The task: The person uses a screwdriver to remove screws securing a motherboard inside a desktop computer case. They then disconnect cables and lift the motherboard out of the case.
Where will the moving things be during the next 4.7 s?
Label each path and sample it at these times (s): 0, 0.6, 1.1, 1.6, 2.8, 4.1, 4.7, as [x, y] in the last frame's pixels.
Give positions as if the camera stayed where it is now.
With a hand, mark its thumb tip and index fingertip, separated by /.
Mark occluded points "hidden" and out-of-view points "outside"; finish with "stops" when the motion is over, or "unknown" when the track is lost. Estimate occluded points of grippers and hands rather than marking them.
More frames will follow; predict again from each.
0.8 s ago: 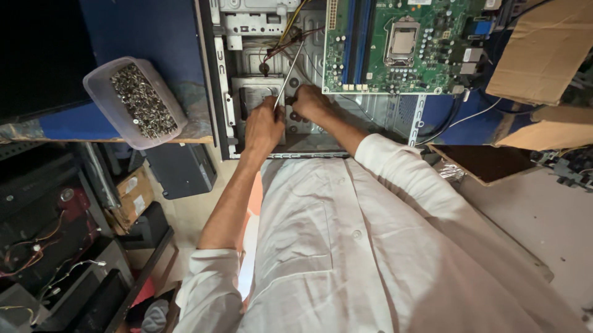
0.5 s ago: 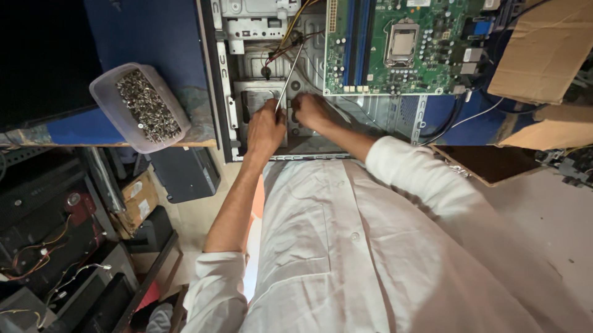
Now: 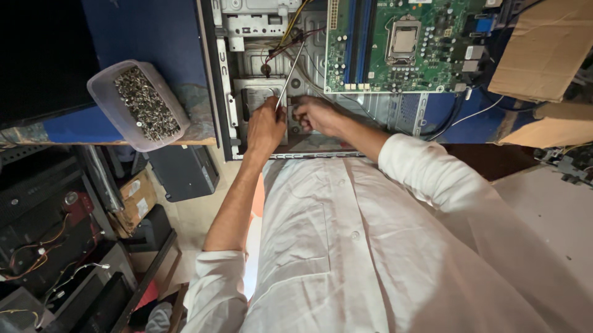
right hand: [288, 108]/[284, 101] [293, 104]/[293, 105] [286, 106]/[279, 92] [295, 106]/[284, 92] [287, 107]/[284, 92] [282, 95]/[275, 95] [278, 99]/[275, 94]

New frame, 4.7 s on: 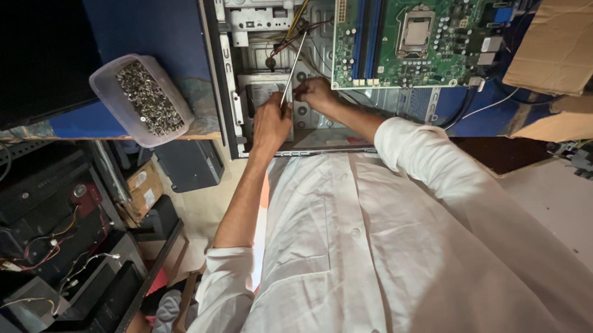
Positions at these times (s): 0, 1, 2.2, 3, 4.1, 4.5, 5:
long screwdriver with green handle: [288, 82] [288, 82] [289, 84] [156, 61] [242, 75] [151, 49] [224, 82]
left hand: [289, 104]/[285, 100] [289, 102]/[285, 99] [291, 100]/[286, 96] [211, 95]/[203, 94] [241, 85]/[244, 93] [184, 58]/[201, 60] [225, 84]/[237, 108]
right hand: [284, 93]/[282, 88] [282, 89]/[281, 85] [287, 93]/[284, 85] [286, 97]/[285, 86] [299, 99]/[295, 89] stops

